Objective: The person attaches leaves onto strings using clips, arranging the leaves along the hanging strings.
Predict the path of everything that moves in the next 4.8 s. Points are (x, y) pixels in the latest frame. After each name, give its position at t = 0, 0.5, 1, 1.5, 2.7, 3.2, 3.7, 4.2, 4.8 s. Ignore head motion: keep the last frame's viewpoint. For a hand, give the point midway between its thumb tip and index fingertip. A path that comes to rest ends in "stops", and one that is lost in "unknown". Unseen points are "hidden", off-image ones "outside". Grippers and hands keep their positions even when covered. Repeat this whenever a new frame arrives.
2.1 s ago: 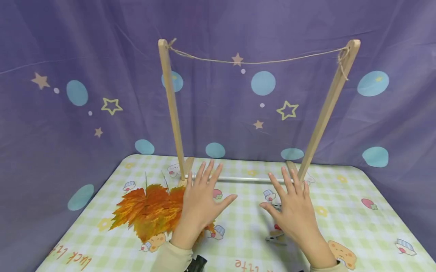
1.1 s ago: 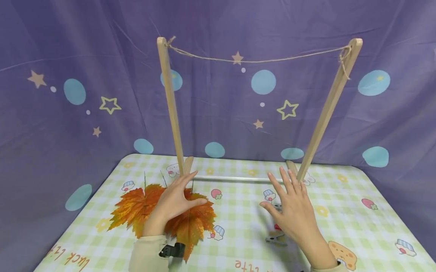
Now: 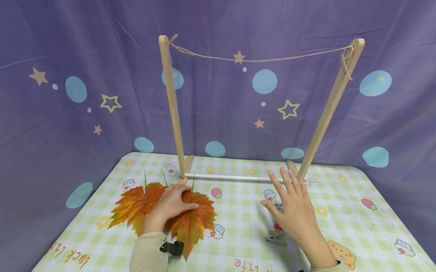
orange maple leaf: (190, 219) (190, 219) (190, 220) (191, 217) (194, 215) (194, 214) (194, 215) (194, 212) (196, 211)
red clothespin: (277, 226) (277, 226) (277, 226) (277, 226) (277, 226) (277, 226) (286, 226) stops
left hand: (190, 196) (192, 198) (193, 195) (193, 191) (197, 188) (197, 188) (198, 187) (197, 184) (199, 180)
right hand: (260, 186) (260, 187) (261, 186) (264, 185) (275, 209) (285, 218) (285, 224) (282, 226) (283, 227)

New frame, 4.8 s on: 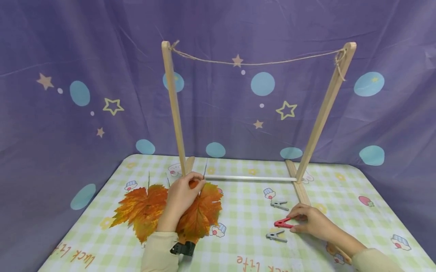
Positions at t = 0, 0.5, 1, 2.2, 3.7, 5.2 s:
orange maple leaf: (198, 209) (203, 205) (207, 199) (198, 155) (196, 131) (199, 130)
red clothespin: (283, 224) (284, 225) (284, 225) (284, 220) (272, 192) (247, 146)
left hand: (200, 180) (204, 176) (206, 171) (197, 133) (194, 103) (197, 99)
right hand: (282, 225) (284, 226) (284, 227) (283, 220) (272, 192) (247, 143)

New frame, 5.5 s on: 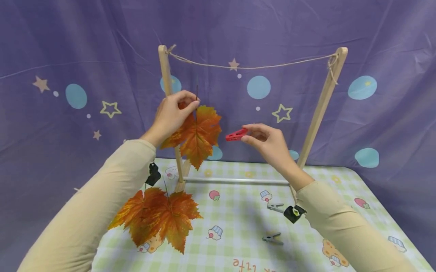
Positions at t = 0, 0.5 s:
red clothespin: (236, 135) (226, 105)
right hand: (237, 132) (226, 102)

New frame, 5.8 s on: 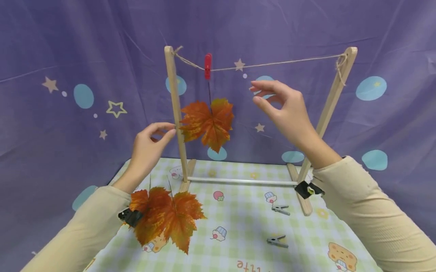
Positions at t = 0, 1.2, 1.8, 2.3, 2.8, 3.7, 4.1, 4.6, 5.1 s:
left hand: (170, 128) (167, 170) (166, 184) (163, 190) (166, 192) (167, 192) (168, 190) (168, 189) (168, 187)
right hand: (247, 90) (278, 171) (285, 192) (284, 206) (282, 215) (281, 231) (280, 235) (277, 240) (276, 241)

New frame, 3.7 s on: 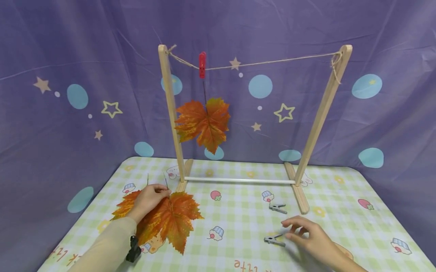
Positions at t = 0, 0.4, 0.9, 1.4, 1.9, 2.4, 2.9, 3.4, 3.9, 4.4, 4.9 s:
orange maple leaf: (171, 216) (172, 216) (171, 215) (171, 214) (169, 212) (168, 209) (171, 206) (178, 203) (189, 197) (201, 183) (217, 174)
left hand: (164, 192) (165, 191) (165, 189) (165, 187) (161, 184) (162, 181) (165, 177) (172, 173) (183, 168) (195, 154) (212, 143)
right hand: (278, 230) (277, 234) (274, 239) stops

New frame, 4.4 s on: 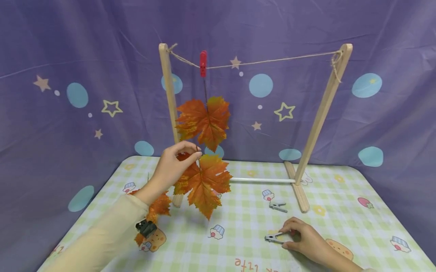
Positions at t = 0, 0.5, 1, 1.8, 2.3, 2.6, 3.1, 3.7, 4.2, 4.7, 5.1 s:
orange maple leaf: (202, 182) (218, 172) (228, 158) (238, 149) (238, 143) (238, 140) (236, 134) stops
gray clothespin: (274, 238) (274, 238) (274, 238) (274, 237) (275, 236) (275, 231) (277, 221) (282, 191) (283, 166) (276, 148) (272, 134)
left hand: (196, 153) (212, 142) (222, 131) (239, 119) (240, 111) (238, 108) (236, 103) (237, 105) (236, 104) (236, 101) (235, 100)
right hand: (275, 240) (274, 240) (275, 240) (274, 239) (275, 237) (275, 231) (275, 217) (281, 185) (281, 160) (274, 144) (271, 129)

